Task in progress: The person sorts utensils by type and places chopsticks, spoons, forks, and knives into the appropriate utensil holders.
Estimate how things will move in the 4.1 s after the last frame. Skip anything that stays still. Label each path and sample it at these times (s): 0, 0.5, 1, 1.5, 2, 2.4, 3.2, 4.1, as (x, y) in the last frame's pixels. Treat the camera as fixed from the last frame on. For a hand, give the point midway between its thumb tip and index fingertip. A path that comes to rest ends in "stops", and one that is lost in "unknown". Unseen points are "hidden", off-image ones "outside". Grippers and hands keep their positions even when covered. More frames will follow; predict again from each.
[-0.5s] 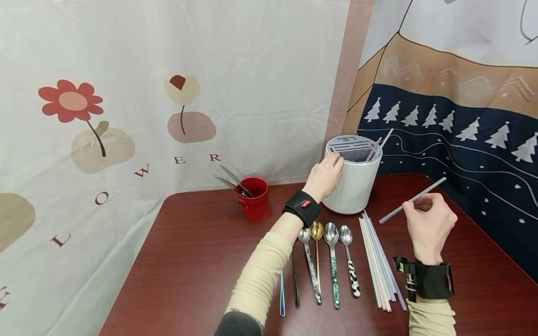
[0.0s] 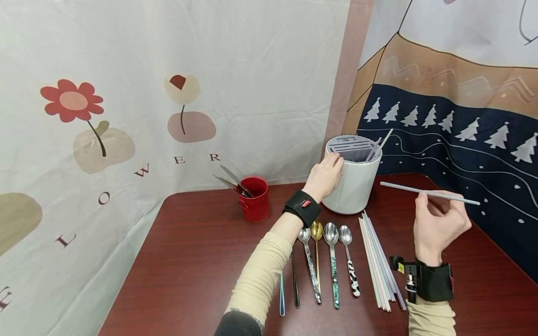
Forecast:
light blue straw: (430, 193) (427, 192) (417, 172) (399, 148) (396, 149) (359, 149) stops
right hand: (432, 190) (431, 188) (418, 167) (400, 149) (397, 151) (398, 150) (388, 185) (384, 217)

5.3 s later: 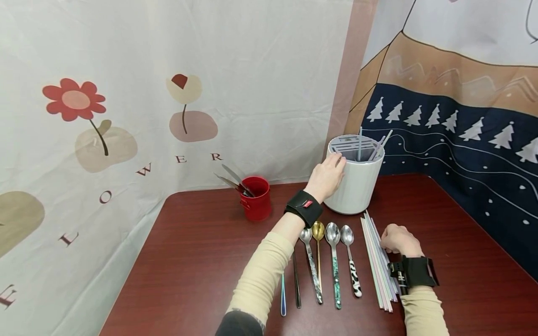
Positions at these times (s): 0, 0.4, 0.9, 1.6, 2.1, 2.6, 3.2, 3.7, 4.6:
purple straw: (386, 259) (386, 254) (388, 235) (401, 204) (414, 193) (426, 190) (431, 191) (436, 192) (415, 164)
right hand: (391, 248) (391, 248) (391, 230) (408, 200) (419, 193) (430, 190) (435, 189) (440, 188) (420, 162)

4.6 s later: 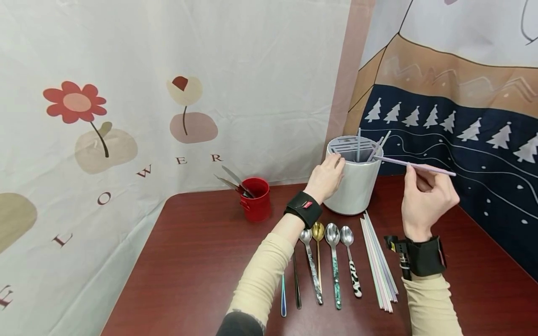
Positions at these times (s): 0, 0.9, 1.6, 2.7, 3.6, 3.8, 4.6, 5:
purple straw: (414, 164) (369, 152) stops
pale green straw: hidden hidden hidden (380, 256) (387, 233) (387, 224) (401, 192) (412, 189)
right hand: (419, 162) (403, 162) (385, 206) (386, 249) (393, 236) (395, 229) (405, 200) (409, 193)

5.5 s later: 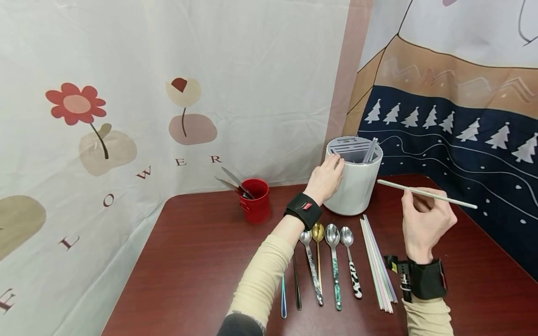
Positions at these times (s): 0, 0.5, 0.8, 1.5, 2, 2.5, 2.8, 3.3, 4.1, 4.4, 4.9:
pale green straw: (427, 194) (429, 181) (418, 164) (400, 158) (356, 149) stops
right hand: (417, 187) (415, 168) (406, 159) (398, 153) (397, 155) (394, 178) (389, 191) (382, 205) (385, 251) stops

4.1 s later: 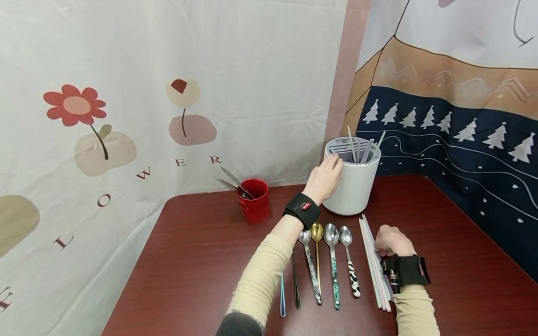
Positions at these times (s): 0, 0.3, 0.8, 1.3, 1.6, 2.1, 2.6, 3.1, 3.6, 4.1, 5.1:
purple straw: (378, 259) (378, 258) (379, 254) (383, 229) (385, 212) (402, 190) (414, 191) (416, 195) (407, 166) (394, 147) (371, 149)
right hand: (384, 251) (384, 251) (384, 248) (387, 226) (391, 212) (404, 197) (408, 188) (412, 185) (403, 161) (394, 148) (383, 193)

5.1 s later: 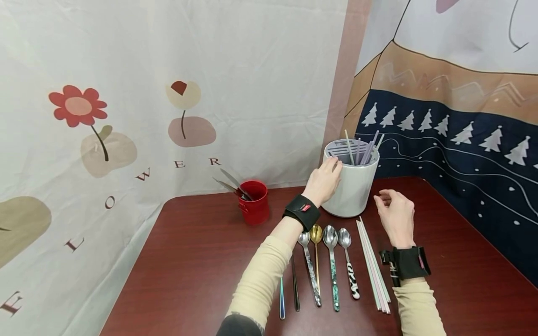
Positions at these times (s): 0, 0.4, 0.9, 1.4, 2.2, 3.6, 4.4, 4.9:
pale green straw: (376, 262) (376, 262) (376, 262) (375, 261) (382, 257) (399, 200) (410, 196) (418, 198)
right hand: (382, 195) (377, 219) (376, 245) (378, 251) (383, 249) (401, 204) (408, 196) (415, 192)

